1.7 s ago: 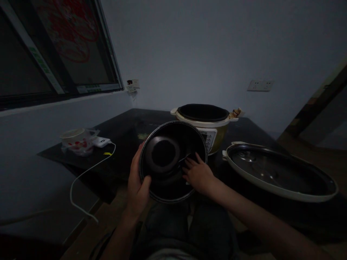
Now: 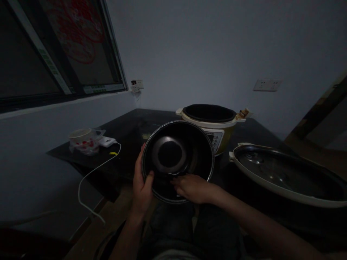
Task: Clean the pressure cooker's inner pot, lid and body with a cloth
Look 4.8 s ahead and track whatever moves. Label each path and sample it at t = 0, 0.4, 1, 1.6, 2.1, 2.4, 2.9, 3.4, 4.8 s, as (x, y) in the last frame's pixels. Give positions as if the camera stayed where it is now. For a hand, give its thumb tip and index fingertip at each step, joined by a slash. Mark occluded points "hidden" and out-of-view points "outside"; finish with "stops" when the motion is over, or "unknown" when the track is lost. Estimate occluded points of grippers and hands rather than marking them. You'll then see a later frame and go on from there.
black inner pot: (178, 161) (178, 162) (180, 162) (181, 163) (181, 163) (182, 164) (182, 165) (180, 164) (182, 167)
dark cloth with pale edge: (177, 183) (154, 160) (150, 163) (145, 166) (145, 167) (155, 189) (162, 189) (170, 186) (185, 176)
left hand: (153, 167)/(144, 148) (151, 167)/(144, 150) (150, 166)/(146, 149) (134, 179)/(146, 151) (128, 181)/(147, 154) (155, 173)/(148, 150) (155, 173)/(149, 149) (154, 175)/(148, 149) (158, 177)/(152, 150)
right hand: (172, 189)/(167, 188) (150, 156)/(143, 149) (148, 161)/(143, 153) (143, 167)/(148, 150) (141, 173)/(147, 151) (152, 203)/(150, 176) (163, 199)/(157, 188) (170, 189)/(163, 184) (181, 186)/(179, 182)

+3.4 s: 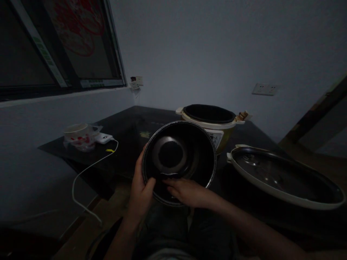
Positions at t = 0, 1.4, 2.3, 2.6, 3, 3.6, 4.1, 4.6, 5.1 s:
dark cloth with pale edge: (168, 185) (183, 175) (203, 159) (194, 132) (201, 144) (165, 185) (170, 139) (168, 142) (152, 166)
left hand: (153, 173)/(147, 147) (157, 175)/(152, 148) (156, 174)/(153, 148) (155, 173)/(152, 146) (156, 174)/(153, 147) (156, 167)/(151, 148) (158, 172)/(152, 149) (157, 178)/(155, 149) (157, 173)/(151, 150)
right hand: (168, 188)/(161, 183) (179, 186)/(177, 182) (207, 174)/(200, 167) (204, 140)/(191, 145) (204, 157)/(194, 154) (164, 184)/(154, 186) (169, 135)/(170, 133) (169, 137)/(167, 134) (148, 159)/(145, 147)

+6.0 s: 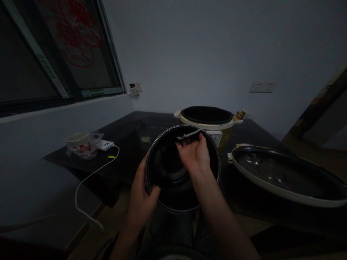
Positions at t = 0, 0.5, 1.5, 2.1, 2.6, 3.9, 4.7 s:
dark cloth with pale edge: (189, 138) (156, 175) (169, 143) (190, 140) (194, 134) hidden (188, 138)
right hand: (196, 133)/(191, 129) (152, 169)/(145, 176) (179, 149)/(166, 155) (198, 149)/(182, 146) (208, 146)/(189, 145) unknown

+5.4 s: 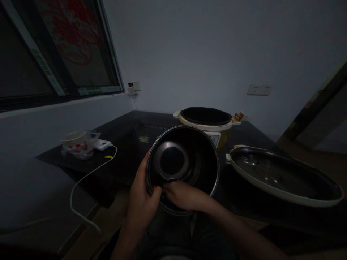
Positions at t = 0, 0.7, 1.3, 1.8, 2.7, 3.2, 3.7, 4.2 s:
dark cloth with pale edge: (167, 184) (183, 146) (161, 173) (168, 149) (175, 178) (170, 152) (168, 164) (179, 181)
right hand: (163, 191)/(160, 197) (182, 159)/(176, 144) (168, 186)/(154, 181) (169, 164)/(161, 147) (186, 190)/(170, 191) (179, 163)/(166, 153) (179, 180)/(164, 172) (183, 191)/(172, 191)

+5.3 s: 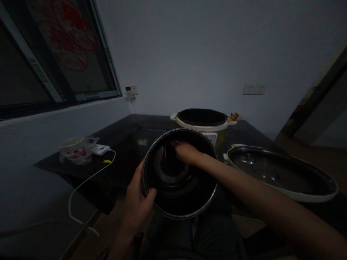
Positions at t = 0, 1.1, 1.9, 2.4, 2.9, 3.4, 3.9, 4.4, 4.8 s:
dark cloth with pale edge: (171, 149) (188, 167) (154, 160) (160, 154) (168, 184) (183, 155) (167, 150) (183, 170) (179, 161)
right hand: (177, 151)/(169, 146) (189, 172)/(184, 164) (155, 167)/(149, 159) (158, 157)/(153, 151) (169, 184)/(166, 185) (184, 156)/(179, 151) (170, 157)/(162, 149) (187, 175)/(177, 166) (183, 166)/(177, 158)

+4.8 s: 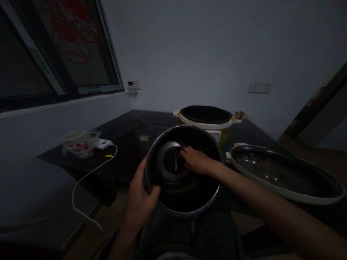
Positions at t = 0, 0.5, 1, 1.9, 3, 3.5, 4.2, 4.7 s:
black inner pot: (184, 170) (184, 170) (186, 172) (187, 173) (186, 174) (185, 173) (178, 169) (174, 168)
dark cloth with pale edge: (181, 158) (169, 166) (164, 156) (165, 157) (180, 190) (171, 201) (186, 198) (187, 192)
left hand: (156, 181)/(152, 155) (154, 181)/(151, 156) (154, 182)/(153, 156) (154, 183)/(153, 156) (154, 181)/(150, 157) (153, 179)/(148, 156) (160, 186)/(168, 163) (169, 206)/(178, 171)
right hand: (185, 163)/(178, 154) (172, 174)/(165, 162) (170, 164)/(163, 154) (169, 159)/(160, 153) (185, 201)/(181, 198) (182, 238)/(167, 203) (192, 202)/(190, 202) (197, 200)/(186, 195)

